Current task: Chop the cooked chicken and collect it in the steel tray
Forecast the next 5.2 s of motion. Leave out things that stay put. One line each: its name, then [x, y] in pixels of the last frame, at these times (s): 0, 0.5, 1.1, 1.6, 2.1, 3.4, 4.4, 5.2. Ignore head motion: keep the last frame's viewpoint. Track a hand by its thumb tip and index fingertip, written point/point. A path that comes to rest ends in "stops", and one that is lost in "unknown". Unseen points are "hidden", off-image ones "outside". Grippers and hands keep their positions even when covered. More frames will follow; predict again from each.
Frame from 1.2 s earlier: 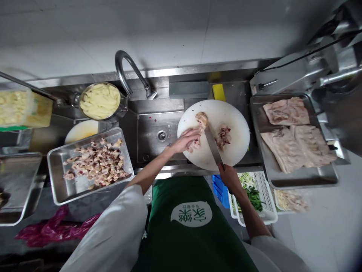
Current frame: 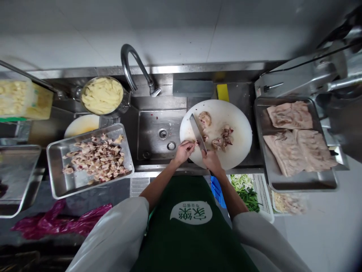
steel cleaver: [199, 135] [192, 150] [223, 147] [201, 143] [195, 139] [203, 132] [212, 134] [197, 129]
chunk of cooked chicken: [205, 119] [207, 119] [204, 119] [206, 118] [206, 118] [206, 118] [198, 137] [192, 138]
left hand: [194, 145]/[194, 147] [204, 121]/[210, 120] [198, 129]/[204, 127] [184, 149]/[184, 147] [194, 151]/[198, 148] [188, 138]/[189, 138] [195, 142]/[193, 140] [192, 141]/[192, 142]
right hand: [203, 151]/[202, 157] [201, 165]/[202, 169] [226, 166]/[224, 166] [212, 165]/[210, 165] [204, 157]/[204, 156] [208, 156]/[207, 154] [217, 156]/[217, 155] [202, 147]/[202, 149]

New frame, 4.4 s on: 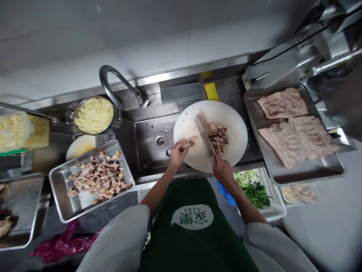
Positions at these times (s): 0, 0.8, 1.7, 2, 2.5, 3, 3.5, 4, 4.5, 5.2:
steel cleaver: [205, 137] [189, 133] [193, 134] [186, 129] [202, 128] [220, 135] [232, 148] [221, 143] [195, 150] [148, 162]
pile of chopped chicken: [218, 138] [218, 138] [218, 138] [218, 138] [218, 138] [215, 144] [212, 143] [213, 140] [184, 143] [91, 183]
chunk of cooked chicken: [190, 142] [183, 146] [180, 149] [184, 149] [184, 149] hidden hidden hidden hidden hidden
left hand: [189, 147]/[187, 145] [185, 147]/[186, 148] [185, 149]/[186, 148] [172, 149]/[174, 150] [193, 153]/[190, 145] [215, 134]/[211, 123] [217, 160]/[219, 139] [227, 152]/[224, 141] [194, 158]/[188, 145] [73, 188]/[70, 185]
right hand: [213, 158]/[213, 156] [197, 151]/[198, 153] [200, 147]/[201, 150] [197, 153]/[196, 151] [211, 148]/[212, 149] [228, 154]/[229, 156] [233, 163]/[234, 170] [219, 161]/[221, 166] unknown

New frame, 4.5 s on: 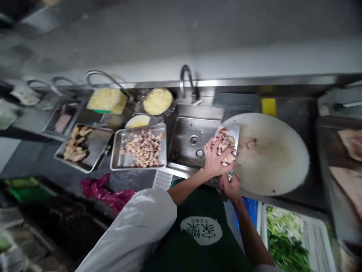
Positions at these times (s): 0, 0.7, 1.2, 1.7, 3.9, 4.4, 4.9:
steel cleaver: [234, 156] [188, 149] [276, 210] [266, 171] hidden [204, 154] [268, 169]
pile of chopped chicken: [225, 146] [138, 150] hidden hidden hidden hidden hidden
left hand: [232, 163]/[229, 148] [127, 147]/[125, 145] [218, 133]/[221, 131] [257, 155]/[260, 148] unknown

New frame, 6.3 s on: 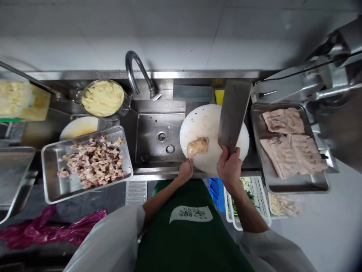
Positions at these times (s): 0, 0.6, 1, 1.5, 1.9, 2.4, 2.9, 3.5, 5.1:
steel cleaver: [233, 117] [210, 131] [222, 120] [203, 136] [219, 117] [199, 138] [206, 134] [208, 128] [206, 141]
cooked chicken leg: [197, 147] [197, 147] [197, 147] [196, 147] [196, 147] [194, 149] [195, 147] [195, 147] [191, 150]
left hand: [191, 160]/[192, 163] [191, 160]/[191, 163] [192, 160]/[191, 163] [192, 160]/[191, 162] [192, 161]/[191, 163] [192, 161]/[191, 163] [191, 161]/[191, 163] [191, 161]/[191, 163] [118, 108]/[116, 107]
right hand: [218, 150]/[220, 150] [212, 150]/[212, 151] [215, 150]/[216, 149] [208, 154]/[208, 154] [212, 151]/[215, 150] [205, 155]/[205, 155] [210, 154]/[213, 153] [206, 155]/[207, 154] [205, 153]/[207, 156]

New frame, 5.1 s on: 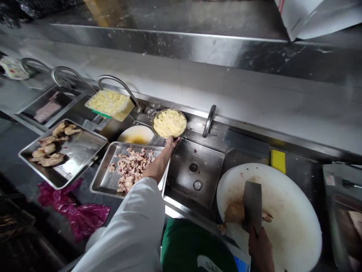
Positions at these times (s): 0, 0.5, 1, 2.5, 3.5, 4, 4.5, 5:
steel cleaver: [253, 208] [252, 207] [250, 207] [242, 195] [238, 198] [237, 196] [235, 198] [244, 195]
left hand: [176, 134]/[174, 131] [169, 129]/[167, 129] [165, 131]/[164, 130] [227, 223]/[224, 223] stops
right hand: [250, 225]/[250, 229] [250, 225]/[249, 228] [250, 225]/[248, 227] [242, 222]/[240, 218] [239, 220]/[238, 217] [238, 224]/[239, 220] [236, 221]/[236, 219] [246, 215]/[244, 209]

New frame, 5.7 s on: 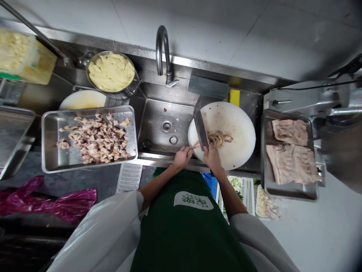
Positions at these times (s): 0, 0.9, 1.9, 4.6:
steel cleaver: [201, 129] hidden [195, 122] [227, 166]
cooked chicken leg: [196, 145] [218, 137] stops
left hand: [192, 152]/[191, 149] [167, 148]/[172, 149] [191, 138]/[191, 138] unknown

